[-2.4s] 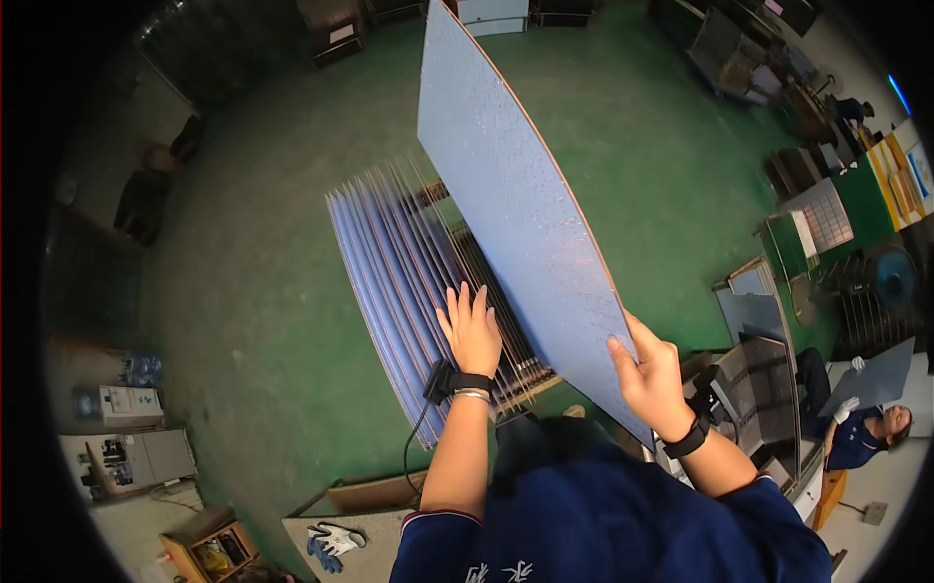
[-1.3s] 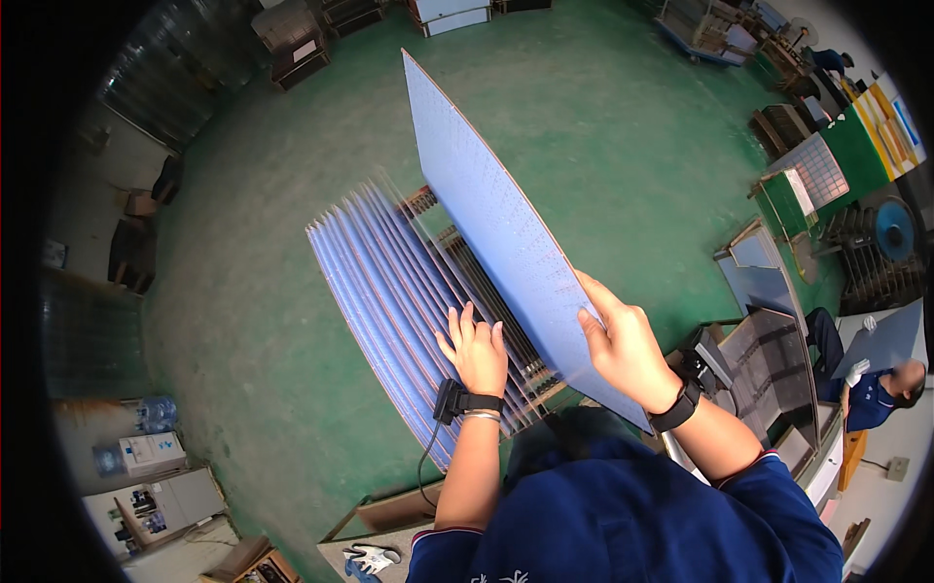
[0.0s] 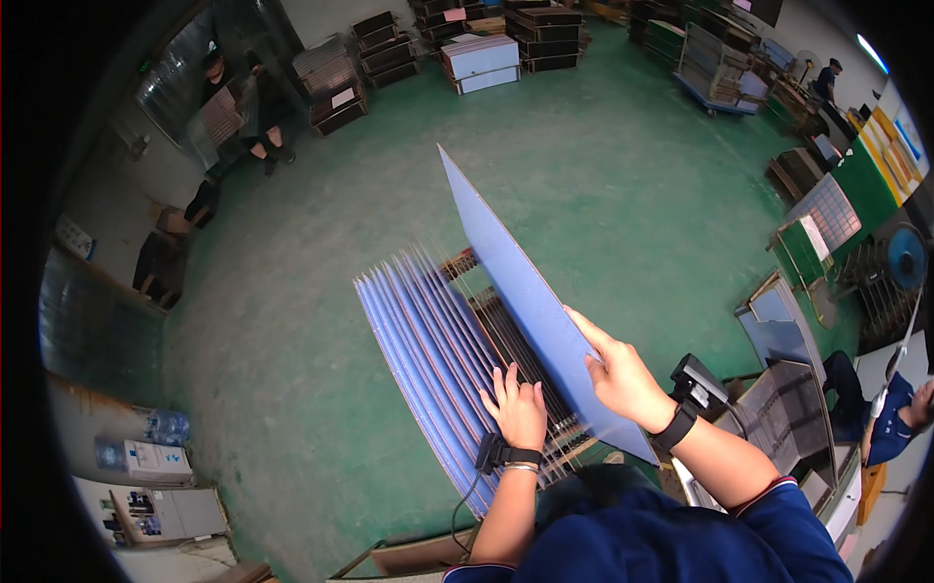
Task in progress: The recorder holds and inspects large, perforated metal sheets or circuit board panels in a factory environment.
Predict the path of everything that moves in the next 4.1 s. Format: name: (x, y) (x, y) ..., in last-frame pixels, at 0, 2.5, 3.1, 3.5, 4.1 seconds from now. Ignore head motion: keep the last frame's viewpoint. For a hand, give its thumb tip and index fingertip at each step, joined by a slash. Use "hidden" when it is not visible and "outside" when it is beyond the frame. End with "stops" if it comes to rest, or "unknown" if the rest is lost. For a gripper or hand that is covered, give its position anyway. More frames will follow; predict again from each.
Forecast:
light blue circuit board panel: hidden (371, 434) (296, 410) (336, 416) (354, 441)
left hand: (538, 387)/(531, 391) (269, 517)/(276, 489) (194, 444)/(205, 426) (211, 453)/(222, 433) (214, 468)/(224, 448)
right hand: (596, 360)/(572, 307) (767, 514)/(773, 472) outside/(695, 538) (719, 560)/(714, 517) (716, 562)/(706, 525)

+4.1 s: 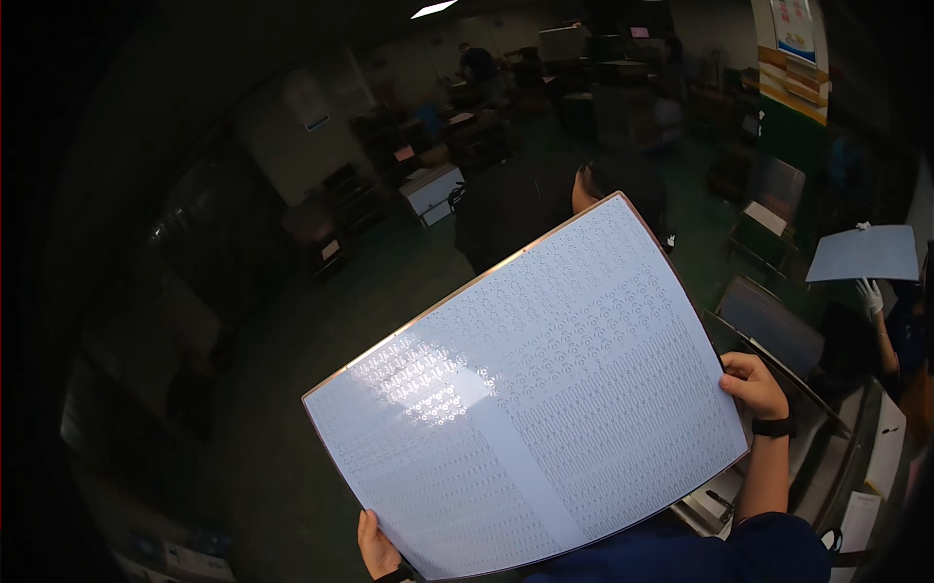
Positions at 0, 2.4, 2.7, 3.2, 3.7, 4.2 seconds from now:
light blue circuit board panel: (522, 401) (601, 479) (613, 479) (660, 480) (689, 419) (661, 483)
left hand: (369, 510)/(374, 496) (410, 419)/(425, 404) (430, 424)/(452, 402) (477, 425)/(504, 406) (470, 414)/(479, 406) (478, 416)/(488, 391)
right hand: (722, 380)/(710, 376) (792, 527)/(798, 489) (815, 534)/(814, 514) (842, 523)/(834, 518) (864, 516)/(866, 495) (875, 483)/(870, 453)

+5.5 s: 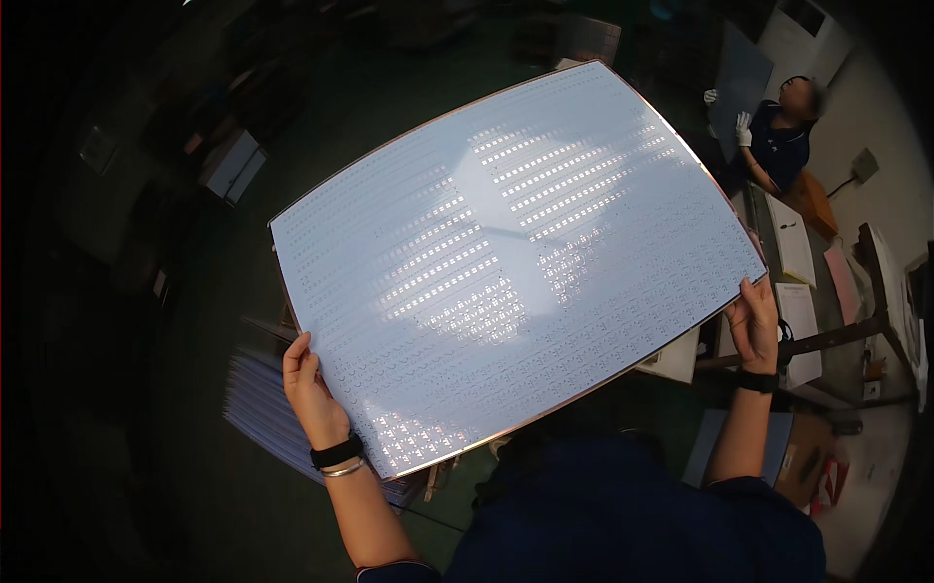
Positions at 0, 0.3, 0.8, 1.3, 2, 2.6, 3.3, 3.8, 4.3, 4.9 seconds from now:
light blue circuit board panel: (504, 262) (500, 248) outside hidden (358, 68) (245, 246) (282, 345) (284, 359) (316, 354) hidden
left hand: (313, 353)/(310, 333) (289, 352)/(285, 336) (72, 325)/(64, 303) unknown
right hand: (747, 278)/(748, 243) (745, 259)/(735, 224) (813, 97)/(796, 83) (785, 62)/(771, 47) (720, 45)/(675, 24) (381, 253)/(354, 218) (345, 329)/(298, 297) (326, 361)/(286, 334) (381, 376)/(350, 363) (368, 325)/(352, 312)

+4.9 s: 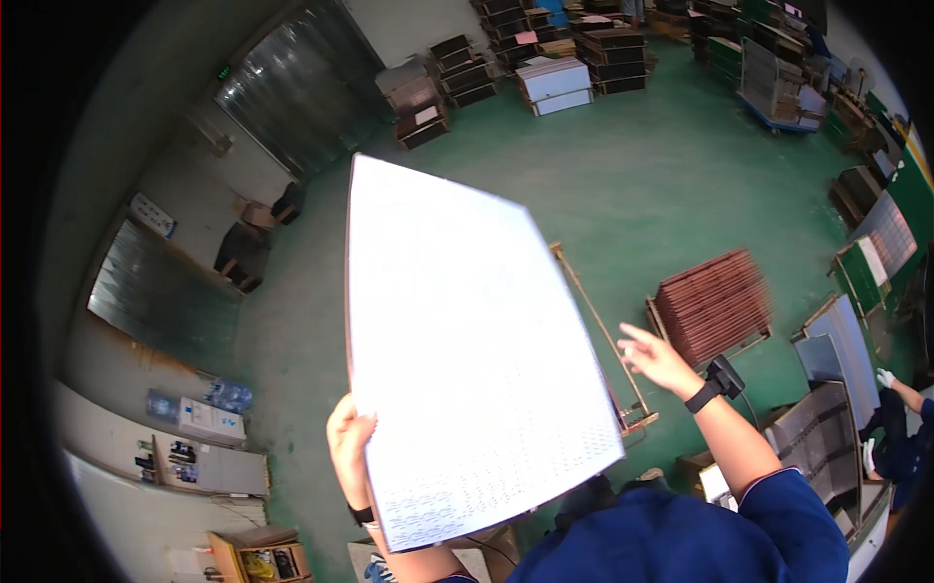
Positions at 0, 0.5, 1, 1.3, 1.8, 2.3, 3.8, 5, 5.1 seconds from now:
light blue circuit board panel: (467, 350) (555, 293) (613, 251) (638, 296) (657, 330) (699, 330) (636, 292) (573, 308) (574, 315)
left hand: (383, 412)/(392, 396) (370, 414)/(401, 388) (444, 396)/(452, 374) (433, 402)/(440, 385) (420, 403)/(426, 386) (471, 375)/(460, 348) (456, 406)/(449, 377) (551, 383)/(549, 368) (554, 383)/(551, 366)
right hand: (631, 350)/(623, 326) (712, 286)/(691, 273) (830, 289)/(818, 272) (836, 317)/(823, 308) (840, 329)/(832, 315) (854, 277)/(844, 259) (827, 338)/(822, 322) (658, 391)/(652, 349) (649, 393)/(642, 351)

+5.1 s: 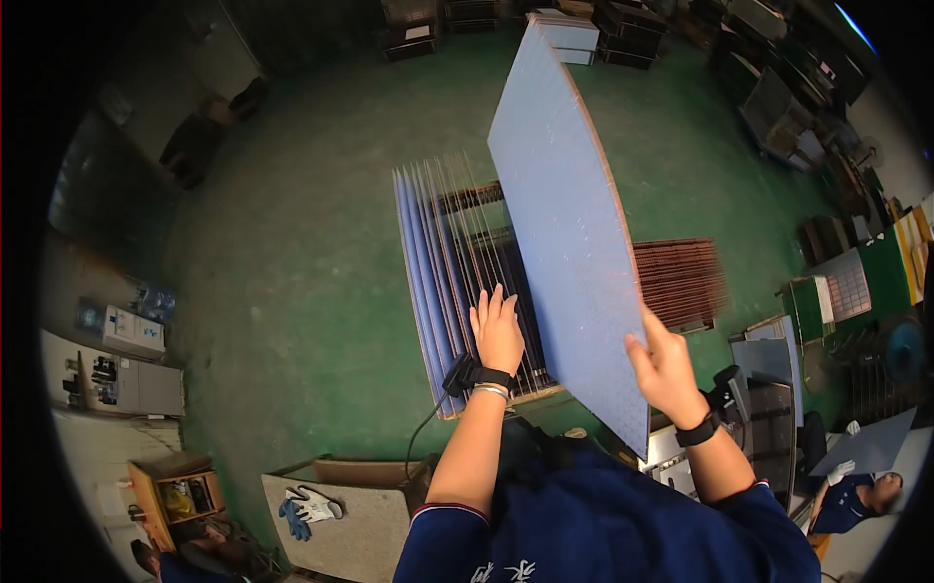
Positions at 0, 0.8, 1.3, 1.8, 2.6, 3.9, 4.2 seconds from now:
light blue circuit board panel: (572, 240) (535, 244) (537, 256) hidden hidden hidden hidden
light blue circuit board panel: hidden hidden (495, 236) (481, 233) (661, 222) (715, 340) (692, 307)
left hand: (512, 316)/(512, 298) (522, 325)/(512, 317) (516, 315)/(514, 314) (284, 361)/(307, 336) (454, 309)/(459, 284) (465, 302)/(464, 294) (507, 302)/(509, 274)
right hand: (632, 340)/(632, 296) (564, 286)/(558, 237) (580, 325)/(571, 298) (640, 250)/(610, 246) (811, 306)/(807, 288) (835, 307)/(830, 288) (815, 303)/(806, 283)

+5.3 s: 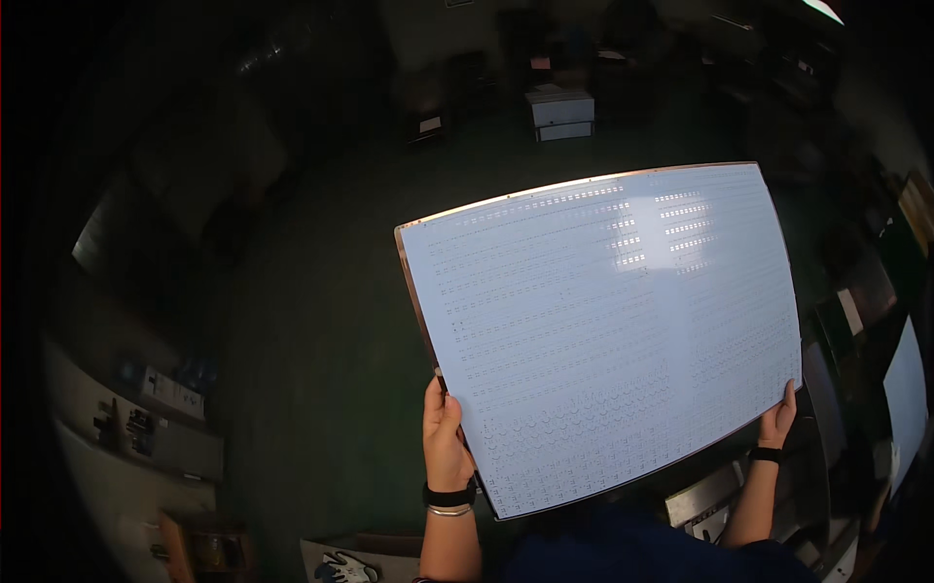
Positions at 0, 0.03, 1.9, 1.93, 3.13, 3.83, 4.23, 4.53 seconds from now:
light blue circuit board panel: (620, 335) (618, 332) (601, 312) (591, 322) (548, 353) hidden hidden hidden
light blue circuit board panel: hidden hidden hidden hidden hidden (454, 387) (513, 329) (596, 157)
left hand: (450, 395)/(450, 368) (448, 397)/(448, 368) (532, 408)/(530, 398) (534, 408)/(532, 397) (557, 422)/(545, 420) (386, 445)/(399, 434) (313, 412)/(342, 389) (430, 386)/(447, 347)
right hand: (790, 381)/(780, 365) (791, 382)/(782, 365) (660, 406)/(664, 363) (650, 404)/(653, 362) (564, 390)/(566, 361) (606, 384)/(598, 366) (675, 304)/(646, 299) (725, 290)/(704, 260)

